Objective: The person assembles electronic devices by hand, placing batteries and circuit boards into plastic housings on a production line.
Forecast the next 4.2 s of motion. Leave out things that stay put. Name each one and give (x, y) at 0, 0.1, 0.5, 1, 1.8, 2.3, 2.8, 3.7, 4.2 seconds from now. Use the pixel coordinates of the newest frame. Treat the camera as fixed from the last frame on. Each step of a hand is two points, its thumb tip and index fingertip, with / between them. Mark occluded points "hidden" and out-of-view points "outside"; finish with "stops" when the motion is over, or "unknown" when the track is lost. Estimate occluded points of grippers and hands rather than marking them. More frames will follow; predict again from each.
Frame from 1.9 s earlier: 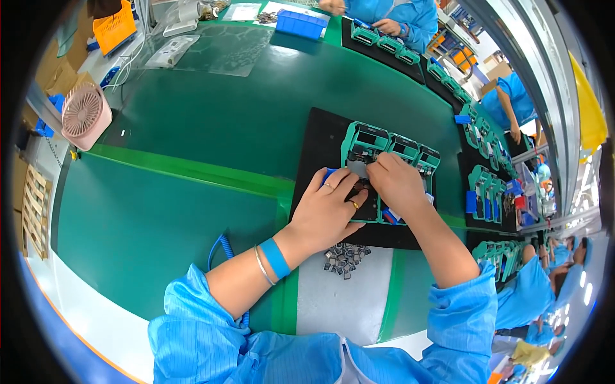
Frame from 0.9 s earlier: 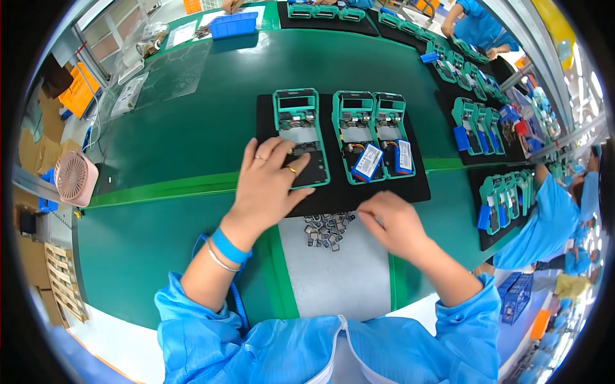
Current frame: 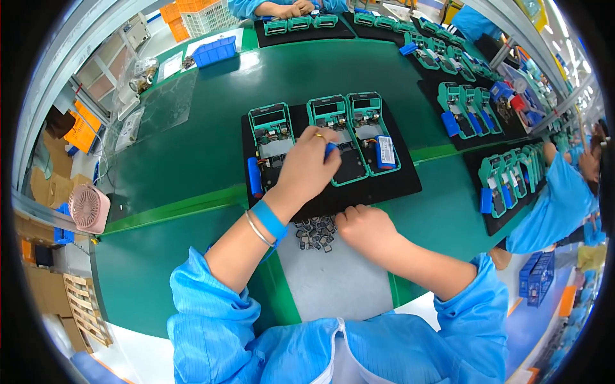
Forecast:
blue battery pack: (331, 150) (320, 168) (306, 148) (307, 148) (308, 148) (308, 147) (313, 164) (307, 161) (307, 161)
blue battery pack: (385, 152) (385, 152) (385, 152) (385, 152) (385, 152) (385, 152) (385, 152) (386, 151) (365, 148)
left hand: (331, 152)/(335, 142) (314, 148)/(319, 136) (345, 189)/(340, 158) unknown
right hand: (349, 229)/(349, 224) (349, 229)/(349, 225) (358, 167)/(361, 166) (353, 141)/(352, 138) (354, 143)/(352, 139) (353, 132)/(348, 125) (342, 252)/(341, 246) (355, 261)/(350, 254) (352, 259)/(354, 254)

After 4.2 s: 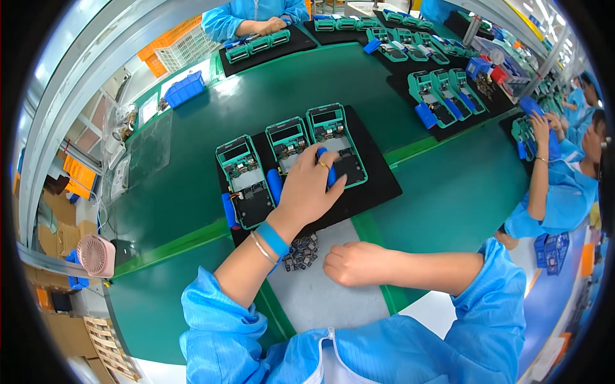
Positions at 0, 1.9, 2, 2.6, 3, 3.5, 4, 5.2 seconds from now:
blue bin with small parts: hidden hidden hidden (457, 180) (457, 180) (454, 197) (451, 216) (280, 164)
left hand: (344, 182)/(335, 157) (358, 187)/(359, 164) (359, 187)/(359, 164) (355, 187)/(349, 152) (370, 211)/(368, 171) (364, 277)/(358, 234) (346, 270)/(326, 226) (337, 265)/(321, 231)
right hand: (341, 272)/(341, 267) (364, 143)/(362, 140) (364, 142)/(362, 139) (391, 126)/(392, 121) (487, 170)/(497, 154) unknown

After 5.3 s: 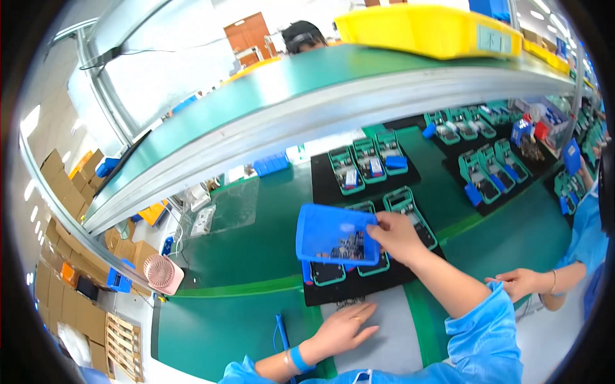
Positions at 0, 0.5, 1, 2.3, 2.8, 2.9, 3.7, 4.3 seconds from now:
blue bin with small parts: (337, 235) (308, 281) (256, 221) stops
empty blue bin: (271, 164) (271, 164) (271, 164) (281, 190) (426, 208) (464, 236) (528, 216) (563, 200)
left hand: (372, 325)/(368, 301) (270, 282)/(282, 277) (242, 234)/(242, 236) (303, 200)/(297, 196) (411, 247)/(408, 234) (449, 272)/(455, 256) (397, 371)/(412, 366) (389, 372)/(397, 370)
right hand: (370, 230)/(368, 231) (350, 276)/(352, 259) (394, 288)/(387, 281) (398, 288)/(393, 283) (372, 308)/(366, 304) (366, 317)/(360, 311) (357, 326)/(353, 321) (358, 325)/(353, 322)

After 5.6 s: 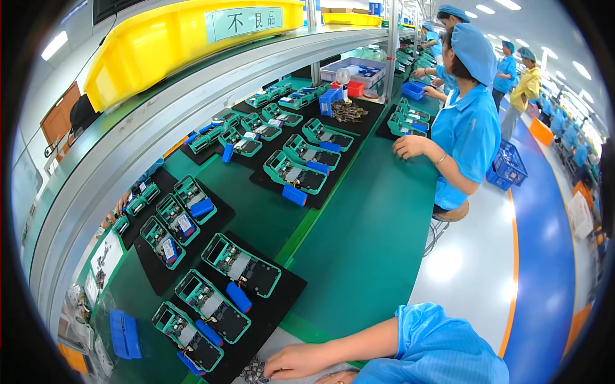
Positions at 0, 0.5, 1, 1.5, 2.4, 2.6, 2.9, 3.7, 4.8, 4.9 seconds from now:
left hand: outside/(351, 380) outside/(352, 381) outside/(355, 377) (347, 383)/(354, 375) (358, 382)/(363, 377) (358, 381)/(362, 376) (359, 382)/(361, 375) outside/(361, 378) (357, 383)/(361, 377) (365, 382)/(369, 373)

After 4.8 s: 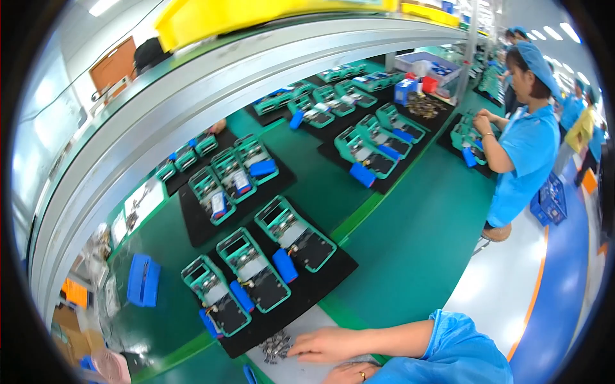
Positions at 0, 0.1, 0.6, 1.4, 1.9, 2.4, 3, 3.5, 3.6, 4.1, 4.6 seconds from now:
black tray of green housings: (269, 276) (269, 276) (269, 276) (304, 276) (407, 262) (418, 238) (423, 223) stops
black tray of green housings: (234, 187) (234, 187) (234, 187) (234, 187) (234, 187) (234, 187) (234, 187) (234, 187) (234, 187) (237, 188) (238, 244)
blue bin with small parts: (143, 280) (143, 280) (143, 280) (143, 280) (143, 280) (143, 280) (147, 277) (158, 216) stops
green device housing: (215, 295) (215, 295) (215, 295) (255, 294) (388, 277) (403, 255) (411, 237) stops
green device housing: (253, 269) (253, 269) (253, 269) (299, 267) (415, 242) (429, 226) (433, 208) stops
blue battery pack: (209, 324) (209, 324) (209, 324) (246, 321) (392, 307) (409, 280) (423, 261) stops
blue battery pack: (241, 297) (241, 297) (241, 297) (287, 295) (416, 269) (434, 247) (443, 225) stops
blue battery pack: (284, 266) (284, 266) (284, 266) (332, 264) (443, 235) (454, 218) (458, 197) stops
blue battery pack: (217, 205) (217, 205) (217, 205) (217, 205) (217, 205) (217, 205) (217, 205) (217, 205) (217, 205) (232, 202) (235, 261)
blue battery pack: (241, 181) (241, 181) (241, 181) (241, 181) (241, 181) (241, 181) (241, 181) (241, 181) (241, 181) (250, 179) (249, 235)
green device housing: (211, 195) (211, 195) (211, 195) (211, 195) (211, 195) (211, 195) (211, 195) (211, 195) (211, 195) (223, 194) (222, 253)
left hand: (365, 377)/(371, 371) (373, 378)/(380, 370) (369, 373)/(374, 364) (234, 321)/(232, 308) (374, 324)/(359, 304) (372, 346)/(365, 322) (158, 297)/(146, 292) (188, 241)/(169, 232) (199, 236)/(183, 229) (212, 227)/(211, 232) (221, 295)/(219, 295)
right hand: (301, 361)/(290, 355) (303, 357)/(293, 352) (329, 291)/(320, 283) (387, 248)/(383, 236) (434, 274)/(437, 255) (407, 296)/(399, 283) (406, 288)/(400, 272) (409, 289)/(404, 273) (409, 290)/(404, 274) (403, 291)/(399, 278) (354, 309)/(342, 301)

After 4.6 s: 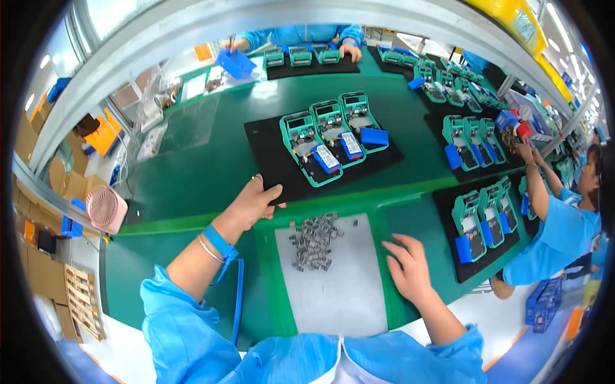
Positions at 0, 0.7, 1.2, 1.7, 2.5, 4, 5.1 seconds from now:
black tray of green housings: (322, 152) (327, 179) stops
blue battery pack: (326, 159) (324, 194) (320, 201) (291, 220) (283, 203) (267, 208) (267, 208)
blue battery pack: (350, 145) (353, 178) (351, 181) hidden hidden (326, 194) hidden
green device housing: (310, 149) (311, 181) (301, 178) (307, 184) (306, 184) (282, 179) (282, 179)
left hand: (283, 186)/(278, 187) (281, 222)/(278, 227) (332, 212)/(323, 180) (315, 228)/(308, 200) (320, 234)/(314, 207) (336, 208)/(324, 181) (350, 215)/(348, 188)
right hand: (392, 260)/(388, 246) (365, 259)/(361, 252) (367, 258)/(367, 255) (325, 184)/(324, 182) (322, 173)/(317, 168) (350, 255)/(351, 252) (350, 176)/(348, 171)

